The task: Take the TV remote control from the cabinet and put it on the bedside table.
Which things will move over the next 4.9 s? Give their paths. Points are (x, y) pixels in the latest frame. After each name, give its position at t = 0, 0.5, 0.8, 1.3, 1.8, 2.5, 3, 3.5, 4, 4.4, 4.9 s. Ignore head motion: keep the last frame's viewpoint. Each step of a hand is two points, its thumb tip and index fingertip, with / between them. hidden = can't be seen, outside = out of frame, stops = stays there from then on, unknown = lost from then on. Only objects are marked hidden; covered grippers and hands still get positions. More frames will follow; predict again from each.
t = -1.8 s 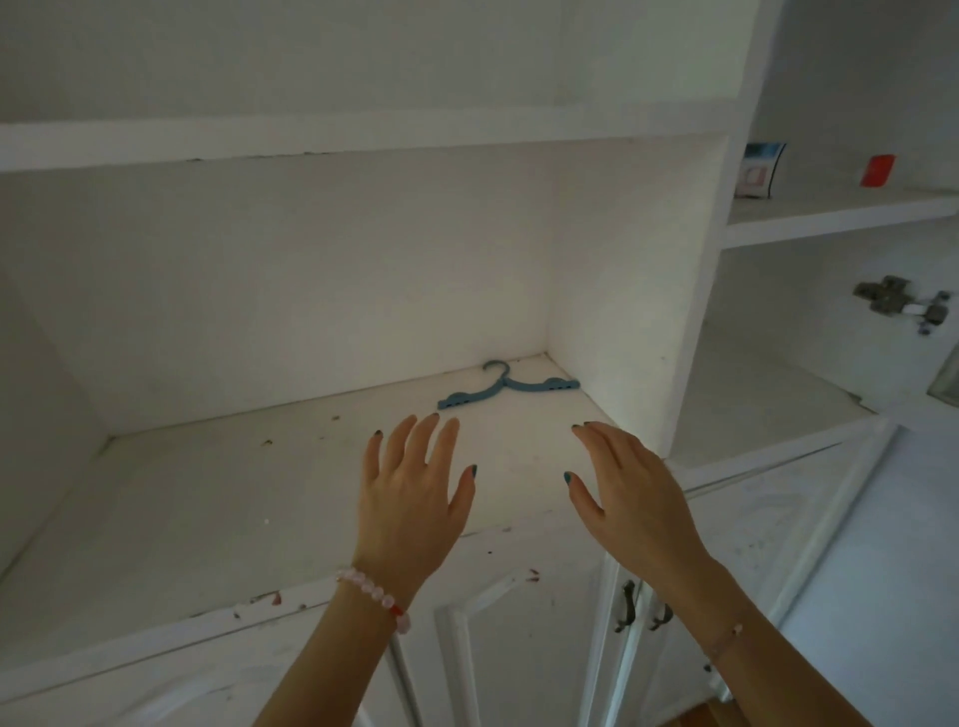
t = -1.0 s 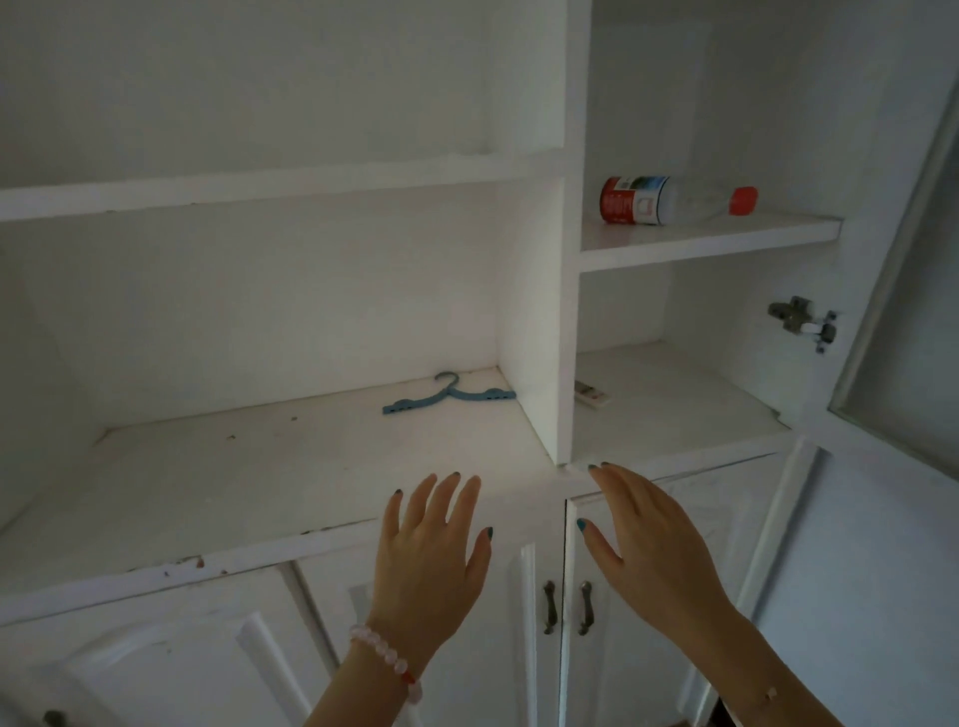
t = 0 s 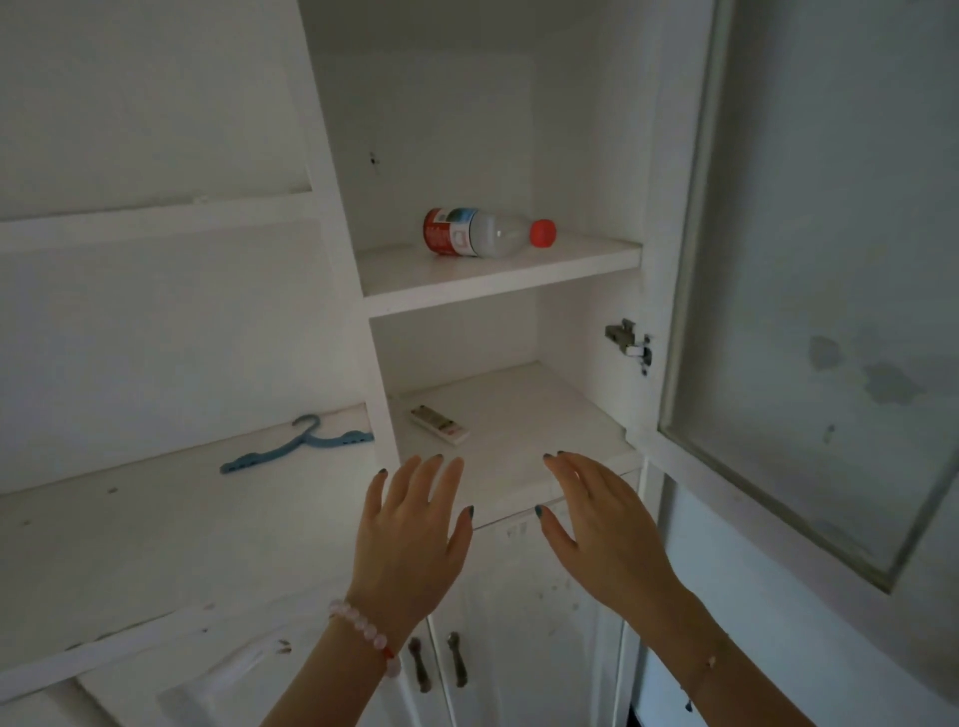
white TV remote with colored buttons: (437, 424) (437, 424) (431, 418) (454, 430) (506, 509) (394, 716) outside hidden hidden hidden hidden
left hand: (464, 510)/(450, 479) (420, 497)/(411, 472) (401, 513)/(394, 484) (427, 529)/(422, 503) (436, 510)/(447, 497) (279, 726)/(318, 687) outside unknown
right hand: (539, 503)/(547, 462) (457, 449)/(469, 414) (441, 441)/(456, 422) (474, 448)/(479, 423) (532, 556)/(545, 514) outside/(439, 718) outside unknown

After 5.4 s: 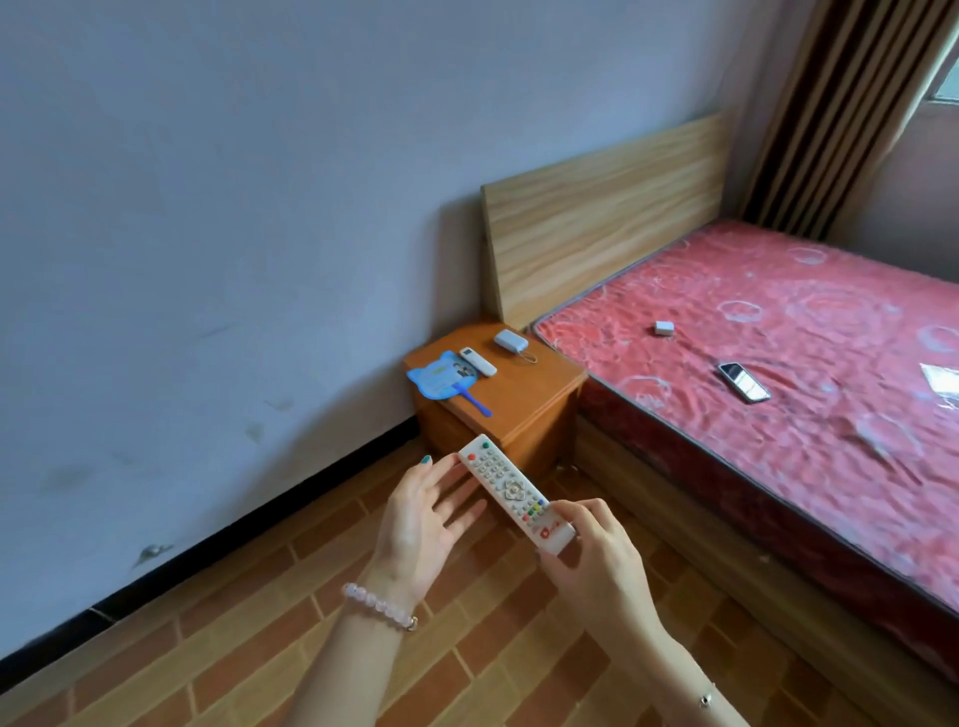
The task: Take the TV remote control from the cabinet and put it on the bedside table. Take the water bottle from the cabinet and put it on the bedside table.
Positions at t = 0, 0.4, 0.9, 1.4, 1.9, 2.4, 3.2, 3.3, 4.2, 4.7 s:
white TV remote with colored buttons: (515, 493) (501, 408) (515, 326) (497, 322) (486, 333) (488, 349) (485, 326) (485, 326) hidden hidden
left hand: (432, 457)/(463, 453) (444, 379)/(463, 378) (478, 306)/(488, 308) (466, 307)/(472, 321) (457, 317)/(459, 321) (447, 339)/(447, 328) (446, 321)/(446, 308) (451, 307)/(449, 293) (512, 242)/(507, 229) (532, 233)/(538, 219)
right hand: (535, 551)/(544, 508) (515, 448)/(519, 419) (530, 343)/(532, 331) (508, 331)/(511, 325) (494, 342)/(499, 338) (498, 360)/(501, 356) (510, 330)/(513, 323) (516, 307)/(520, 299) (570, 240)/(580, 220) (583, 230)/(603, 213)

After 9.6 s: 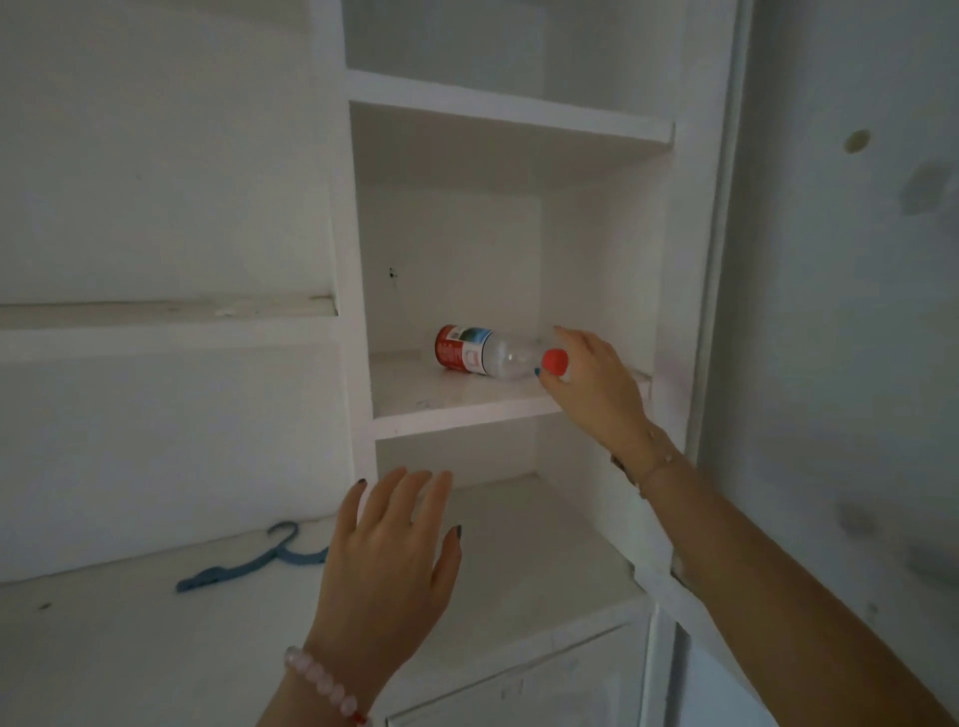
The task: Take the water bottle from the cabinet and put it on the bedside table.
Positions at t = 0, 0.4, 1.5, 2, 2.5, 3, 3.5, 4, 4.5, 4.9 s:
clear water bottle with red cap: (496, 354) (501, 352) (626, 423) (599, 602) outside outside hidden hidden hidden hidden
left hand: (447, 532)/(438, 489) (460, 525)/(447, 487) (565, 493)/(538, 389) (615, 669)/(571, 604) outside outside unknown
right hand: (540, 371)/(558, 330) (531, 370)/(543, 342) (704, 429)/(724, 371) (637, 539)/(629, 470) (572, 645)/(486, 645) outside unknown

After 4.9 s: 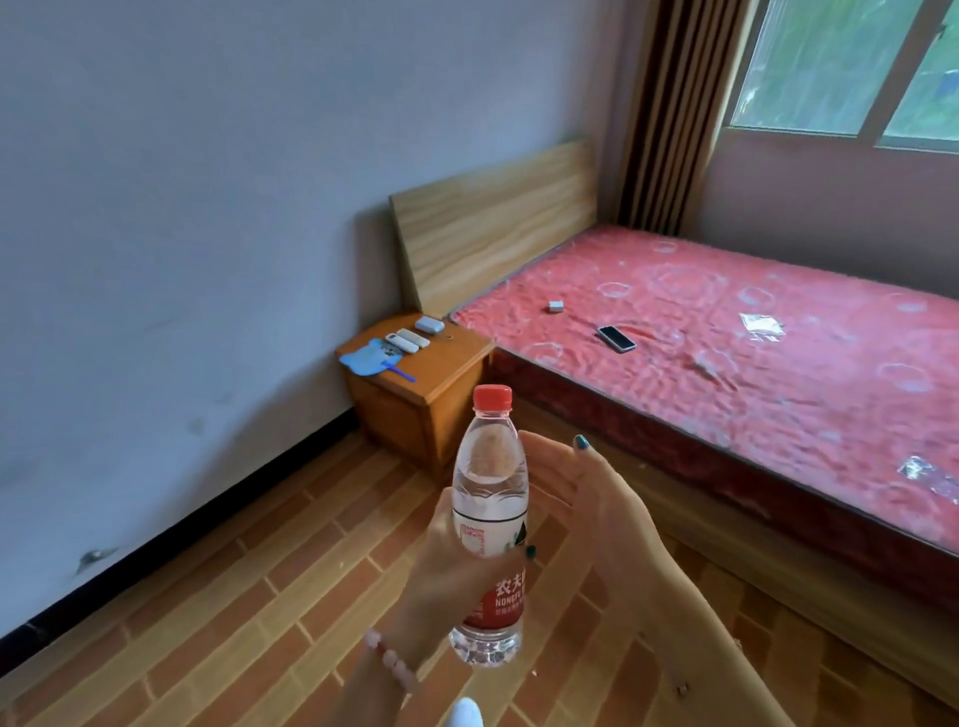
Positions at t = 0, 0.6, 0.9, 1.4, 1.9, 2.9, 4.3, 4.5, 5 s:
clear water bottle with red cap: (490, 526) (417, 355) (429, 333) (448, 288) (413, 291) (379, 293) (383, 306) stops
left hand: (532, 556)/(496, 494) (442, 359)/(418, 342) (451, 333)/(427, 322) (463, 271)/(446, 285) (423, 281)/(408, 284) (387, 289)/(378, 290) (380, 272)/(376, 270) (374, 254)/(368, 249) (351, 225)/(344, 225)
right hand: (575, 444)/(514, 442) (452, 284)/(423, 292) (454, 269)/(430, 274) (458, 248)/(441, 254) (418, 253)/(405, 256) (389, 264)/(377, 272) (400, 256)/(393, 260) (398, 234)/(392, 235) (388, 212)/(388, 213)

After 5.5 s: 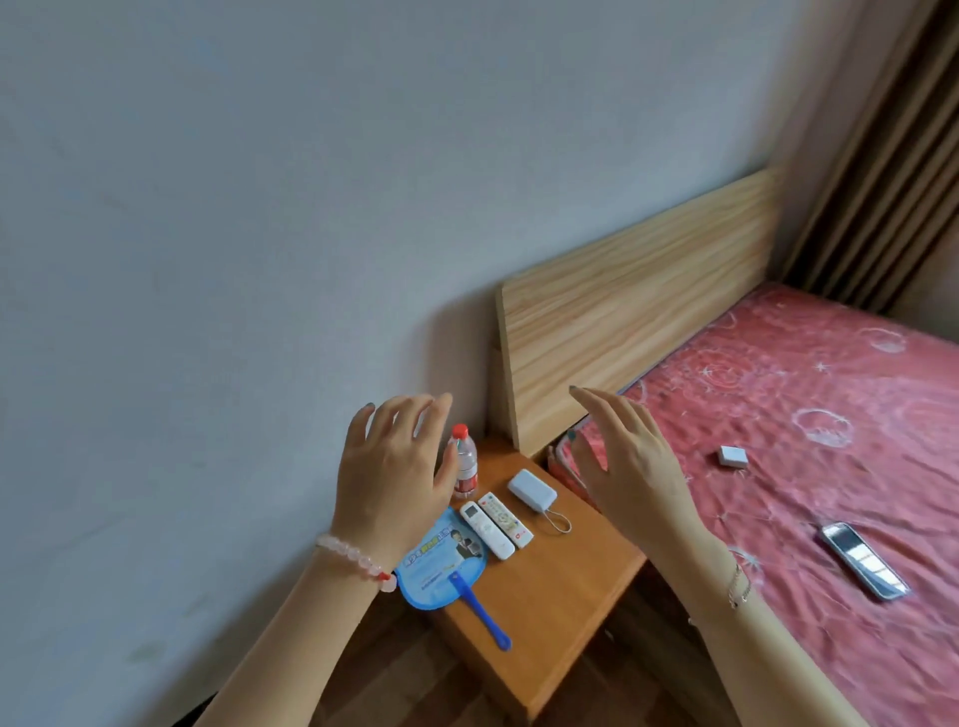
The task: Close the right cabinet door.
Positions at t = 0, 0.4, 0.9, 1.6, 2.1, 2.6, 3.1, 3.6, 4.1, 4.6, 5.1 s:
left hand: (448, 439)/(438, 408) (573, 550)/(572, 489) outside unknown
right hand: (577, 434)/(575, 393) (724, 573)/(726, 497) unknown

